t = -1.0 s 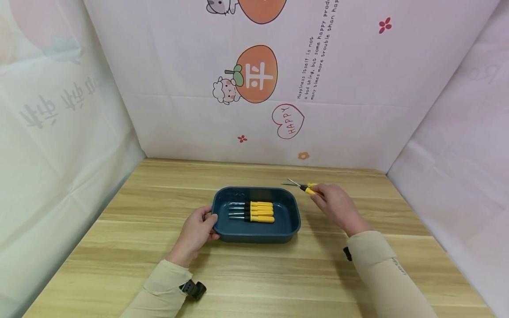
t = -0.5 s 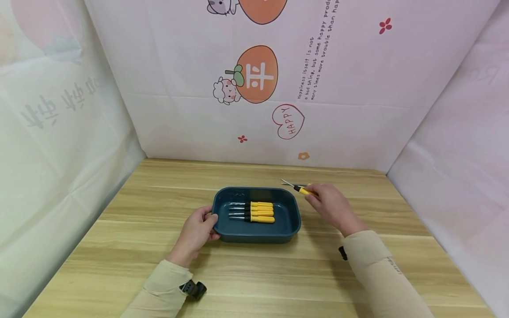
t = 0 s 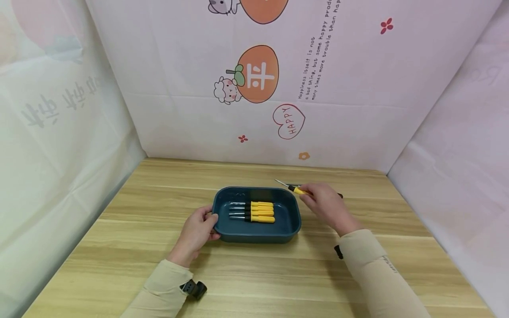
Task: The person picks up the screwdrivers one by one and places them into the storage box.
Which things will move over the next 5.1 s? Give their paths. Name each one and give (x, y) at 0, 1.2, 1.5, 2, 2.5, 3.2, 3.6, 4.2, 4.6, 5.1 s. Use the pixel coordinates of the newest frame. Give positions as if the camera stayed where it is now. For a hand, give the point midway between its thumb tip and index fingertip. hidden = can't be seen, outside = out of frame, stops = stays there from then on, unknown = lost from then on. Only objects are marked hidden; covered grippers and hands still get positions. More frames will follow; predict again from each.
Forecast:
small yellow screwdriver with black collar: (292, 188) (277, 193) (274, 195) (269, 197) (264, 200) (259, 205) (256, 208) (252, 211) (252, 215) (250, 217)
right hand: (304, 195) (290, 197) (287, 199) (281, 201) (278, 205) (272, 208) (269, 212) (267, 214) (264, 216) (263, 219)

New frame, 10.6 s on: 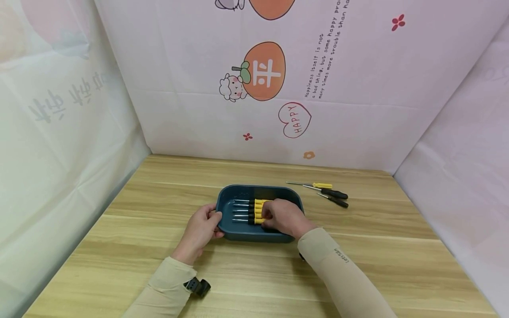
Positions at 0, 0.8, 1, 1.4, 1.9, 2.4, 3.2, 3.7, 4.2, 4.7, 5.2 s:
right hand: (268, 222) (268, 219) (268, 218) (271, 214) (277, 206) (285, 201) (297, 189) (304, 185) (313, 182) (316, 180) (318, 179)

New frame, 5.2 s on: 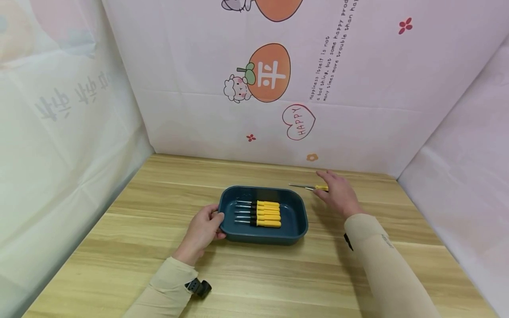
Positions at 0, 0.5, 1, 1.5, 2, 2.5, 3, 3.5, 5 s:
long thin screwdriver with all-yellow handle: (314, 186) (314, 186) (314, 186) (314, 186) (314, 186) (305, 181) stops

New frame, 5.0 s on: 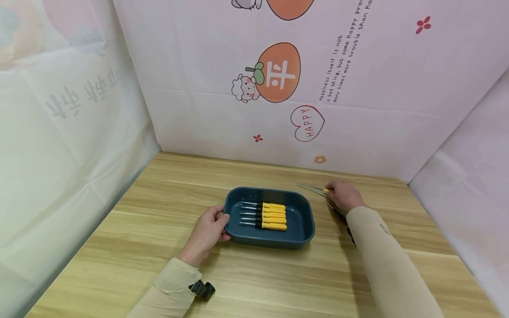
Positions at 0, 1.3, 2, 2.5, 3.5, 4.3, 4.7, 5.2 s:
long thin screwdriver with all-yellow handle: (321, 190) (320, 181) (317, 180) (310, 180) (292, 185) (280, 197) (275, 204) (271, 210)
right hand: (332, 191) (329, 184) (326, 182) (320, 184) (301, 188) (289, 200) (284, 206) (280, 212)

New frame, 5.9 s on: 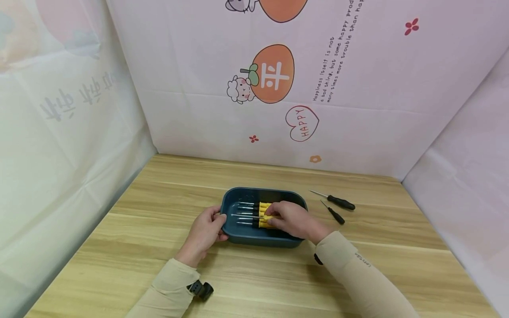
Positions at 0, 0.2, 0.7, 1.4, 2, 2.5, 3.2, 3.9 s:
long thin screwdriver with all-yellow handle: (263, 217) (262, 219) (259, 224) (259, 225) stops
right hand: (272, 220) (271, 222) (269, 225) (267, 227) (268, 230) stops

